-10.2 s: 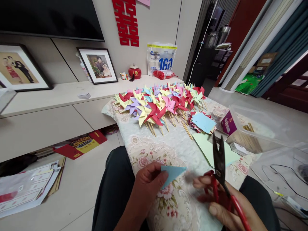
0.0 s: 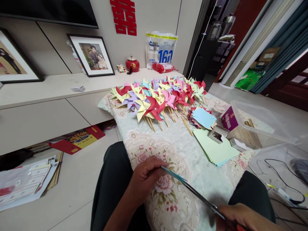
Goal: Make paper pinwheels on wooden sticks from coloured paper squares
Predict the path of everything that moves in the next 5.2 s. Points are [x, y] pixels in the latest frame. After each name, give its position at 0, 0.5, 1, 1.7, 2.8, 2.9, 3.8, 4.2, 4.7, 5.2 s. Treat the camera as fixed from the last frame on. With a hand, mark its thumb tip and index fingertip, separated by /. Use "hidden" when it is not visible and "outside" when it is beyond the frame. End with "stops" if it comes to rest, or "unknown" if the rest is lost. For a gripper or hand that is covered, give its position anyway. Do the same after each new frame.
light blue paper square: [172, 174] [172, 173] [170, 167] [172, 156] [184, 143] [184, 143] [185, 143] [186, 145] [187, 144] [185, 144]
red-handled scissors: hidden hidden hidden [214, 153] [222, 154] stops
left hand: [165, 170]/[170, 166] [164, 169]/[169, 167] [163, 165]/[166, 163] [172, 156]/[166, 145] [187, 143]/[187, 144] [186, 143]/[186, 144] [181, 136]/[187, 151] [185, 144]/[184, 149] stops

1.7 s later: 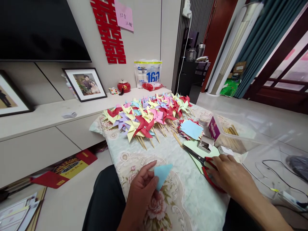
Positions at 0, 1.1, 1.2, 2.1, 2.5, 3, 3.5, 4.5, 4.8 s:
light blue paper square: [162, 173] [173, 158] [173, 159] [173, 159] [174, 160] [176, 159] [173, 159] [169, 160] [167, 165]
left hand: [161, 174]/[157, 162] [175, 158]/[177, 158] [174, 158]/[176, 159] [168, 152]/[175, 166] [173, 160]/[174, 164] [172, 156]/[175, 165] [172, 159]/[175, 165] [167, 157]/[168, 157] [160, 164]/[159, 156]
right hand: [209, 167]/[210, 166] [177, 157]/[174, 157] [177, 157]/[174, 157] [179, 155]/[175, 152] [180, 153]/[177, 150] [180, 153]/[177, 149] [178, 155]/[177, 147] [178, 158]/[177, 160] [178, 163]/[173, 167]

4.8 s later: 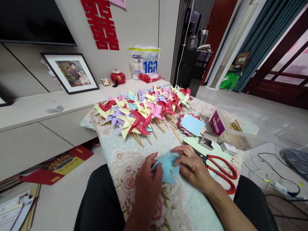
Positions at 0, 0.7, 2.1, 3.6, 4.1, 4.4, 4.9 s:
light blue paper square: [167, 166] [167, 169] [166, 165] [170, 152] [169, 153] [171, 155] [173, 156]
left hand: [159, 164]/[157, 155] [158, 165]/[164, 165] [167, 180]/[168, 166] [176, 153]/[174, 153] [172, 159]/[173, 162] [172, 158]/[172, 162] [177, 159]/[175, 165]
right hand: [178, 163]/[174, 168] [183, 167]/[171, 168] [182, 168]/[171, 170] [184, 163]/[177, 164] [180, 165]/[177, 168] [183, 163]/[181, 167] [184, 163]/[182, 168]

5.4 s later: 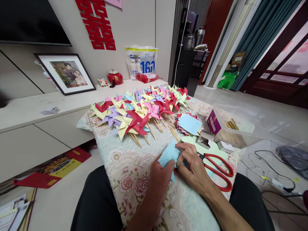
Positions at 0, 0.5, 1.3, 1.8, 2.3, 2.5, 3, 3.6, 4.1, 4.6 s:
light blue paper square: [170, 156] [169, 157] [176, 170] [178, 173] [178, 172] [179, 165] [178, 162] [169, 156] [165, 153] [168, 155]
left hand: [175, 161]/[174, 162] [176, 161]/[173, 162] [170, 169]/[169, 169] [169, 171]/[174, 164] [175, 172]/[181, 160] [178, 159]/[173, 148] [180, 165]/[177, 163] [171, 157]/[167, 162] [169, 157]/[162, 163] unknown
right hand: [181, 163]/[179, 168] [180, 163]/[179, 168] [188, 160]/[183, 139] [178, 169]/[175, 143] [178, 172]/[173, 143] [179, 166]/[178, 140] [180, 164]/[179, 141] [181, 164]/[180, 153] [174, 170]/[172, 173] [179, 167]/[178, 172]

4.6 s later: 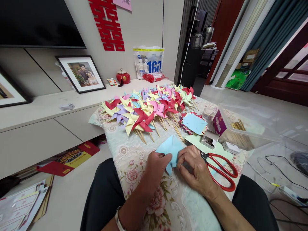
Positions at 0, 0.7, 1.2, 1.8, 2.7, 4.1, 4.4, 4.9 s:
light blue paper square: [171, 151] [171, 153] [172, 154] [171, 154] [175, 161] [181, 173] [184, 163] [182, 161]
right hand: [181, 163]/[180, 168] [183, 160]/[182, 165] [182, 160]/[182, 164] [182, 160]/[182, 165] [187, 154]/[188, 138] [182, 170]/[176, 143] [184, 159]/[184, 137] [185, 158]/[186, 137]

